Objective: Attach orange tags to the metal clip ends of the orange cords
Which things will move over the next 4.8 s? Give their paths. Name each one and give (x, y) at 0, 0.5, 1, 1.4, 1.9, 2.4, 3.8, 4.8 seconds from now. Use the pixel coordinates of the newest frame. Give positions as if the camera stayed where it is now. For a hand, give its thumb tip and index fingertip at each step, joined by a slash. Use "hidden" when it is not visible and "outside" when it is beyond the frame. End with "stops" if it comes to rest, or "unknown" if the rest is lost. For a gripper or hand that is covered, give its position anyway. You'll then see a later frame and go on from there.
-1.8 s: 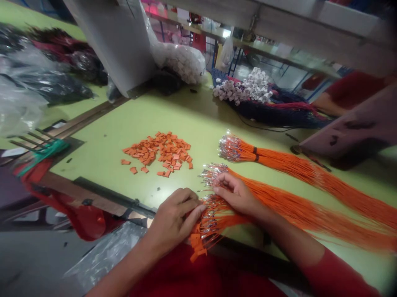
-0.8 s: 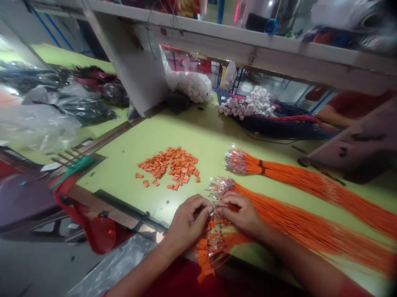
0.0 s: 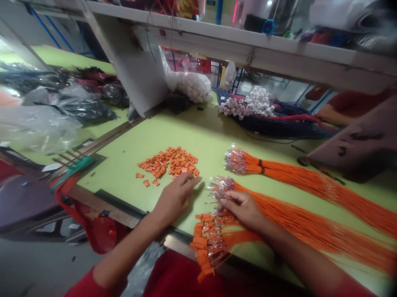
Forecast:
small orange tag: hidden hidden hidden hidden hidden (177, 188) (209, 211) (212, 211)
left hand: (194, 188)/(205, 183) (199, 184)/(201, 187) (210, 208)/(211, 207) (211, 209)/(212, 209) (209, 211)/(212, 212) (176, 193)/(181, 184) (209, 213)/(218, 209) (211, 212)/(214, 210)
right hand: (220, 201)/(220, 206) (220, 201)/(222, 205) (219, 206)/(225, 210) (220, 209)/(224, 213) (218, 207)/(219, 212) (218, 202)/(218, 197) (220, 206)/(225, 211) (218, 211)/(224, 215)

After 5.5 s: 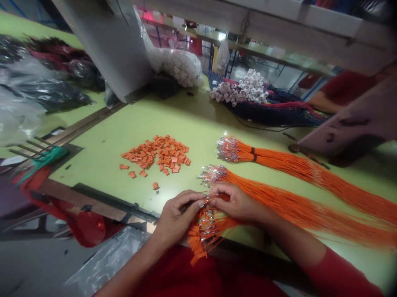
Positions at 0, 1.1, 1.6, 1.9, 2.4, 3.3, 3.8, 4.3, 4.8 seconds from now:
small orange tag: (156, 186) (158, 188) (199, 196) (202, 198) (202, 199) hidden hidden hidden hidden
left hand: (203, 202)/(206, 200) (163, 190)/(160, 190) (200, 199)/(197, 199) (201, 201)/(200, 202) (200, 201)/(203, 199) (197, 211)/(207, 208) (197, 212)/(207, 209) (200, 212)/(206, 210) (200, 210)/(204, 212)
right hand: (211, 201)/(213, 204) (208, 194)/(213, 195) (208, 197)/(214, 197) (208, 198)/(213, 198) (209, 201)/(211, 204) (214, 187)/(212, 185) (215, 183)/(211, 186) (211, 186)/(211, 190) (204, 208)/(205, 201)

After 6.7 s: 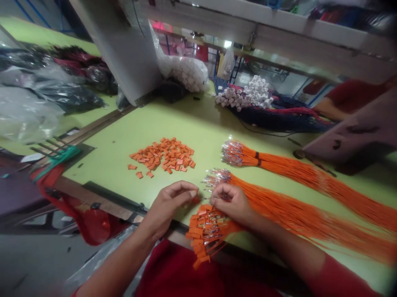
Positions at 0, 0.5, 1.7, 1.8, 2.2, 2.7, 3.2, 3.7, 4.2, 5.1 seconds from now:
small orange tag: (196, 196) (203, 198) (207, 202) (206, 205) hidden hidden hidden hidden hidden hidden
left hand: (197, 192)/(196, 191) (205, 195)/(204, 193) (208, 200)/(207, 205) (208, 202)/(206, 206) (201, 213)/(206, 215) (199, 200)/(203, 199) (200, 202)/(201, 207) (198, 203)/(201, 208) (199, 200)/(201, 206) (181, 173)/(185, 172)
right hand: (211, 201)/(215, 201) (211, 202)/(216, 200) (213, 206)/(213, 207) (214, 208)/(213, 209) (213, 213)/(213, 208) (224, 232)/(213, 224) (220, 208)/(214, 208) (214, 191)/(210, 193) (216, 190)/(215, 193) (212, 194)/(212, 199)

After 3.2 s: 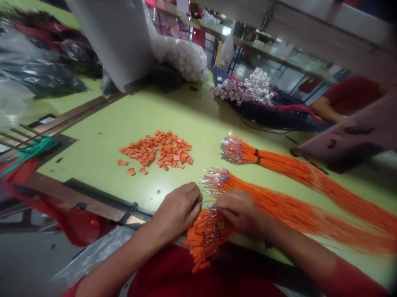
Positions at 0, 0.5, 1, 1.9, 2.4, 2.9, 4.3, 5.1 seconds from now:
small orange tag: hidden hidden hidden (179, 167) (180, 178) (201, 194) hidden hidden
left hand: (199, 200)/(200, 206) (197, 202)/(200, 206) (198, 198)/(200, 204) (178, 170)/(182, 168) (180, 180)/(179, 182) (198, 194)/(200, 196) (202, 200)/(209, 200) (167, 167)/(167, 169)
right hand: (220, 207)/(214, 207) (212, 189)/(209, 191) (216, 188)/(215, 191) (212, 192)/(211, 198) (212, 192)/(211, 197) (211, 195)/(209, 200) (213, 198)/(212, 203) (210, 195)/(211, 198)

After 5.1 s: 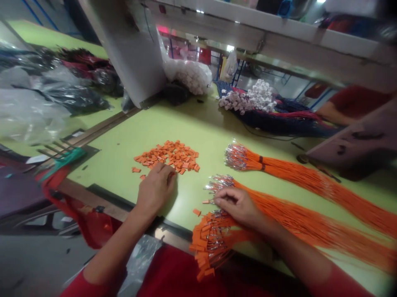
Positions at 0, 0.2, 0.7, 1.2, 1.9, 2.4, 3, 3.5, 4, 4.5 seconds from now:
loose bundle of orange cords with metal clips: (284, 214) (284, 214) (284, 214) (284, 214) (284, 214) (284, 211) (286, 217) (273, 216) (271, 219) (265, 211)
small orange tag: (176, 171) (192, 184) (208, 201) (210, 204) hidden hidden hidden hidden hidden hidden
left hand: (175, 174)/(175, 176) (192, 187)/(192, 187) (210, 205)/(209, 203) (209, 207)/(210, 206) (211, 210)/(217, 211) (210, 220)/(217, 218) (211, 219)/(216, 223) (209, 221)/(217, 223) (211, 219)/(217, 222) (211, 219)/(216, 226)
right hand: (215, 201)/(216, 204) (215, 202)/(215, 205) (216, 204)/(218, 205) (219, 206)/(218, 211) (227, 189)/(223, 192) (225, 195)/(228, 172) (233, 200)/(233, 198) (231, 194)/(225, 185) (224, 198)/(217, 186) (223, 194)/(219, 185)

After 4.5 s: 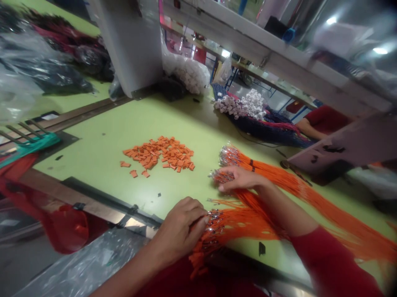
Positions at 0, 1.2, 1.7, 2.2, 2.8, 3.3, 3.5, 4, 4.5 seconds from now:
loose bundle of orange cords with metal clips: (261, 208) (256, 212) (255, 214) (255, 214) (255, 212) (252, 214) stops
small orange tag: hidden hidden hidden hidden hidden hidden (186, 165) (201, 185) (204, 189)
left hand: (207, 217)/(211, 224) (204, 208)/(210, 210) (204, 192)/(207, 196) (204, 189)/(202, 196) (204, 193)/(204, 199) (200, 191)/(202, 194) (186, 170)/(190, 166) (200, 182)/(198, 179) (204, 188)/(200, 187)
right hand: (220, 192)/(215, 184) (212, 197)/(212, 194) (212, 204)/(212, 195) (214, 197)/(212, 196) (213, 195)/(213, 189) (211, 195)/(215, 193) (211, 193)/(213, 192) (216, 191)/(215, 190) (215, 193)/(216, 194)

